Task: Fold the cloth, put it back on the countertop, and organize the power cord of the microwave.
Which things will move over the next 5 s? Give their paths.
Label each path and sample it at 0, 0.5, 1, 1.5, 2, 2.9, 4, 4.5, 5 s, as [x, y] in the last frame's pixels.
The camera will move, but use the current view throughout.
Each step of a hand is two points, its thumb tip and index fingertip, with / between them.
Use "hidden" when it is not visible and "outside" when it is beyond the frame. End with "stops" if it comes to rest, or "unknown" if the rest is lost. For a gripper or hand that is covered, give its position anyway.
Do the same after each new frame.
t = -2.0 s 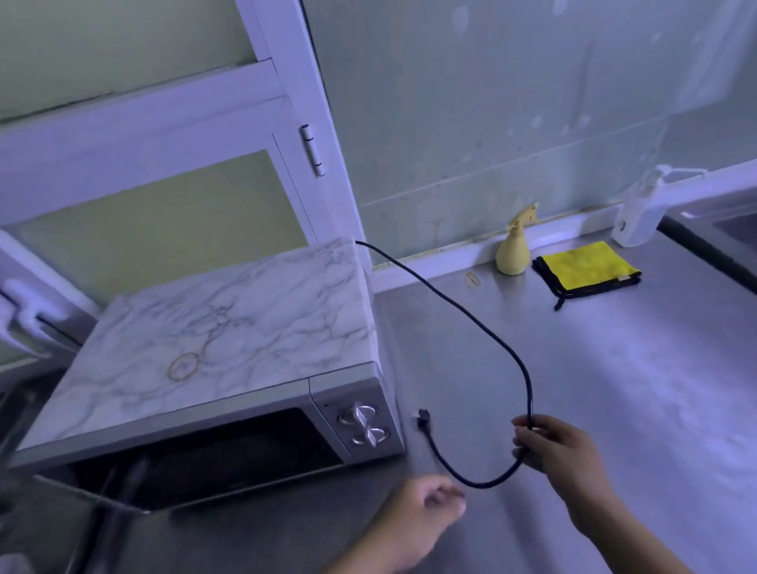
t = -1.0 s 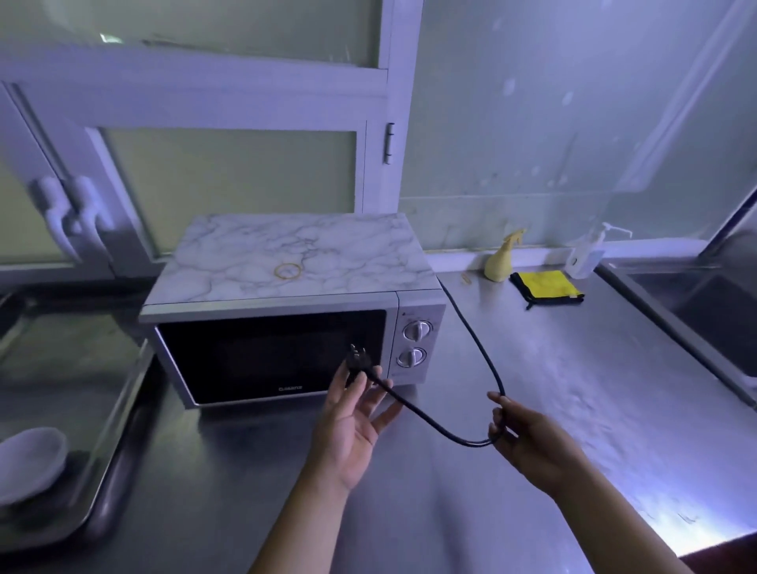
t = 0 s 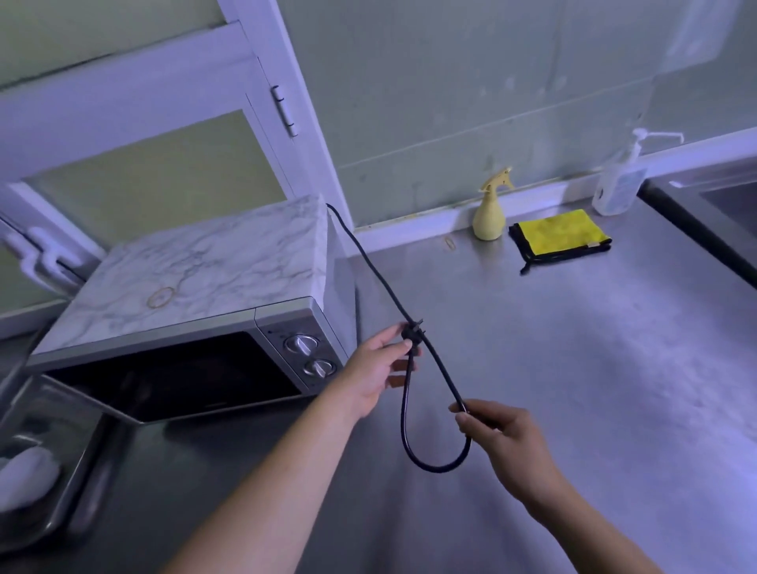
black power cord: [450, 385] [436, 382] [419, 316] [396, 281] [384, 269] [333, 246] [342, 248] [347, 250] [390, 244]
yellow rubber band: [161, 297] [161, 297] [161, 297] [161, 297] [161, 297] [161, 297] [165, 298] [214, 264] [309, 259]
left hand: [410, 344]/[416, 326] [430, 332]/[420, 316] [425, 296]/[418, 277] [396, 298]/[406, 278] [384, 282]/[388, 264] [335, 264]/[339, 272] [157, 297]/[156, 296] [209, 243]/[203, 236] [344, 249]/[332, 243]
right hand: [457, 415]/[450, 411] [440, 421]/[436, 420] [437, 268]/[425, 292] [405, 264]/[398, 303] [384, 273]/[373, 285] [340, 253]/[337, 242] [330, 276]/[339, 270] [331, 276]/[339, 270] [375, 269]/[376, 259]

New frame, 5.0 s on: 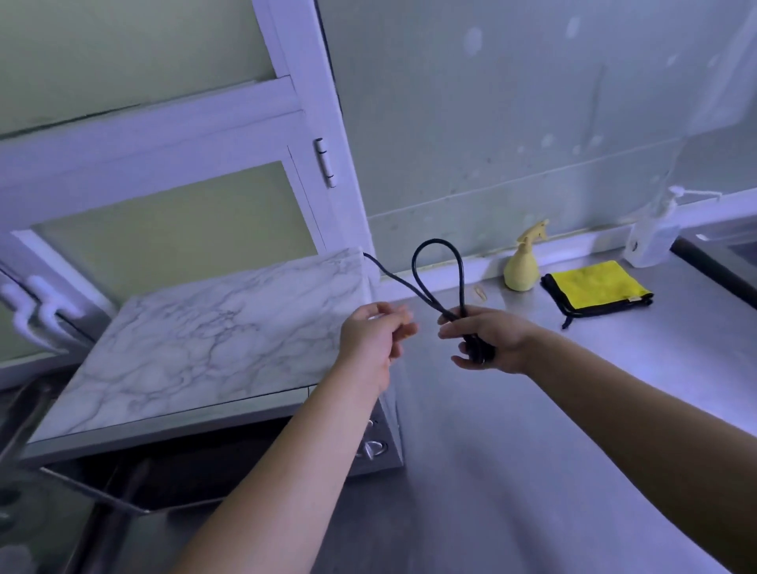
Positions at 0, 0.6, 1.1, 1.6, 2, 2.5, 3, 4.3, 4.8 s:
black power cord: [455, 311] [453, 308] [454, 315] [452, 310] [460, 309] [455, 331] [438, 332] [436, 350] [461, 332]
yellow rubber band: [370, 329] [459, 318] [450, 318] [453, 322] [499, 349] [510, 356] [481, 340] [452, 346] [480, 361]
left hand: [408, 317]/[395, 311] [479, 299]/[459, 314] [462, 308]/[464, 318] [464, 311]/[463, 319] [462, 299]/[470, 306] [458, 327]/[465, 330] [448, 319]/[457, 335] [444, 355]/[449, 353] [471, 365]/[451, 335]
right hand: [440, 339]/[439, 327] [463, 342]/[457, 346] [464, 341]/[467, 320] [457, 335]/[453, 335] [493, 368]/[510, 386] [536, 365]/[549, 379] [501, 331]/[503, 329] [474, 389]/[459, 370] [463, 332]/[432, 354]

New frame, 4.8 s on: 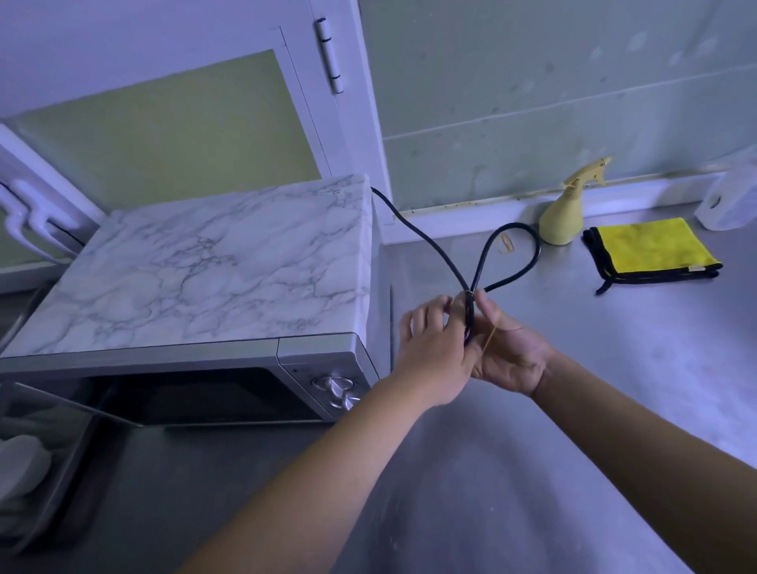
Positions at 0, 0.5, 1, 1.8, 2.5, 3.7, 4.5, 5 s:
black power cord: [470, 293] [471, 307] [474, 307] [479, 292] [482, 293] [479, 294] [455, 319] [454, 315]
yellow rubber band: [486, 330] [476, 321] [472, 331] [466, 277] [482, 316] [514, 348] [457, 321] [458, 315]
left hand: [475, 331]/[459, 293] [478, 350]/[477, 345] [467, 355]/[474, 368] [452, 270]/[457, 262] [503, 300]/[491, 306] [494, 294]/[502, 303] [470, 333]/[477, 336] [468, 331]/[469, 340]
right hand: [469, 296]/[430, 316] [449, 312]/[458, 334] [456, 330]/[453, 342] [475, 301]/[461, 326] [486, 318]/[492, 310] [504, 361]/[523, 379] [526, 364]/[535, 385] [482, 308]/[484, 310]

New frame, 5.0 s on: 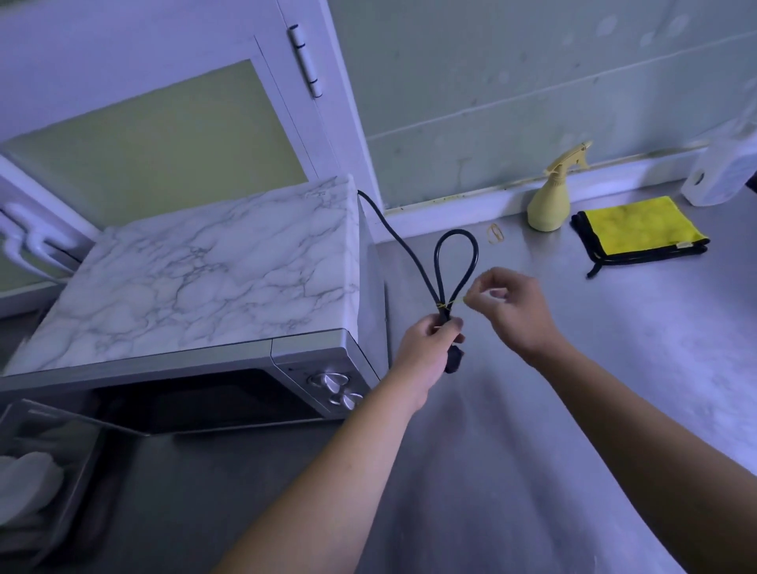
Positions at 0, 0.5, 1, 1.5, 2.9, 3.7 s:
black power cord: [444, 307] [443, 312] [418, 327] [407, 320] hidden hidden
yellow rubber band: [447, 305] [443, 312] [418, 327] [407, 321] hidden hidden
marble-top microwave: [201, 317] [201, 317] [201, 317] [201, 317] [177, 344] [178, 333]
left hand: [458, 321]/[460, 330] [474, 365]/[460, 330] [310, 389]/[321, 369] [174, 348]/[161, 374] [32, 383]/[23, 380] [70, 400]/[33, 387]
right hand: [470, 297]/[473, 299] [441, 324]/[439, 331] [420, 337]/[416, 341] [408, 343]/[424, 344] [239, 356]/[347, 316] [263, 366]/[344, 316]

